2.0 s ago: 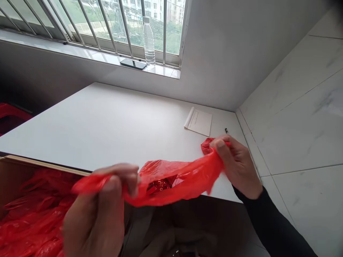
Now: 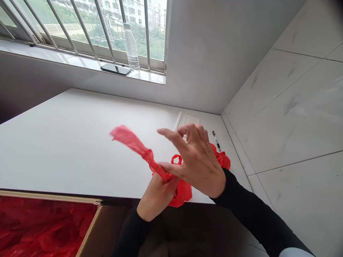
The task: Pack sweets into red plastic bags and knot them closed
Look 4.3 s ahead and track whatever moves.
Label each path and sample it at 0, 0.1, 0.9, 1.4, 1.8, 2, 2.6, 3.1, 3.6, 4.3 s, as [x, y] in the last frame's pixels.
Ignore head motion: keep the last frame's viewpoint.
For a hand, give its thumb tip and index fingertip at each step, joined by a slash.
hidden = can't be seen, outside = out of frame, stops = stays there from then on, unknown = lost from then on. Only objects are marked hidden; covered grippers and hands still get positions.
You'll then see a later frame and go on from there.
red plastic bag of sweets with long handle: [180, 190] [178, 189] [169, 187] [172, 188] [172, 188] [172, 189] [172, 190] [173, 189] [160, 171] [157, 161]
left hand: [183, 170]/[178, 181] [178, 166]/[175, 183] [170, 180]/[168, 176] [164, 172]/[169, 168] [171, 177]/[170, 166] [170, 176]/[169, 168] [170, 175]/[169, 173] [163, 167]/[170, 160] [135, 178]/[139, 167] [161, 169]/[157, 156]
right hand: [157, 161]/[159, 134] [159, 158]/[165, 132] [174, 177]/[166, 171] [169, 178]/[164, 173] [172, 171]/[173, 174] [171, 171]/[172, 173] [170, 178]/[169, 170] [175, 162]/[175, 168] [193, 156]/[191, 160] [164, 170]/[161, 170]

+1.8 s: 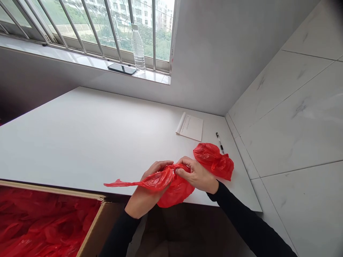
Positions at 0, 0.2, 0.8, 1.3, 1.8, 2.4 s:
red plastic bag of sweets with long handle: [175, 188] [174, 188] [174, 189] [176, 189] [163, 170] [159, 160]
left hand: [174, 176]/[173, 165] [173, 175]/[172, 167] [173, 175]/[173, 172] [167, 165]/[173, 160] [139, 175]/[143, 165] [164, 168]/[160, 155]
right hand: [175, 170]/[176, 173] [174, 171]/[175, 172] [173, 177]/[172, 169] [178, 161]/[178, 167] [197, 156]/[194, 161] [166, 169]/[164, 169]

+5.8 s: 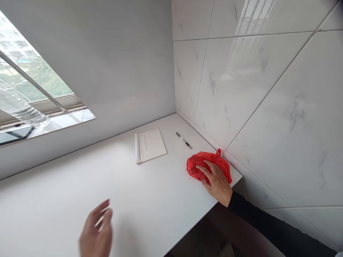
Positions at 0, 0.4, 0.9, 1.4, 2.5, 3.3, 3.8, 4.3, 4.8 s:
red plastic bag of sweets: [208, 166] [208, 151] [209, 155] stops
black and clear pen: [184, 140] [184, 140] [175, 135] [171, 146] [173, 175] [173, 175] stops
white paper notepad: [151, 146] [151, 146] [151, 146] [150, 148] [159, 175] stops
left hand: [119, 199]/[117, 194] [143, 177]/[141, 169] [144, 177]/[142, 167] [144, 168]/[143, 161] [138, 169]/[133, 164] [137, 169]/[134, 163] stops
right hand: [204, 176]/[197, 166] [195, 151]/[196, 141] [175, 139]/[177, 138] [165, 143]/[165, 148] [161, 184]/[159, 184] stops

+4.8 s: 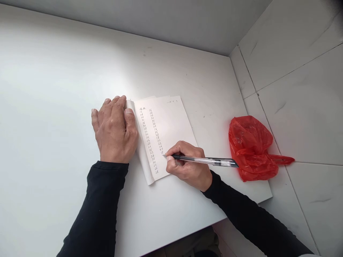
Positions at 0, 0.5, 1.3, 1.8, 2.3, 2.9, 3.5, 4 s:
red plastic bag of sweets: [252, 148] [252, 148] [252, 148] [252, 148] [252, 148] [252, 148] [236, 155] [222, 182]
black and clear pen: [202, 160] [201, 160] [203, 158] [203, 157] [212, 140] [303, 178] stops
white paper notepad: [163, 137] [163, 136] [164, 137] [164, 137] [160, 138] [172, 148] stops
right hand: [172, 161]/[168, 160] [171, 161]/[169, 162] [173, 159]/[170, 159] [173, 160]/[171, 160] [185, 142]/[189, 158] [241, 153]/[230, 142] [251, 178]/[240, 167] [241, 200]/[235, 195]

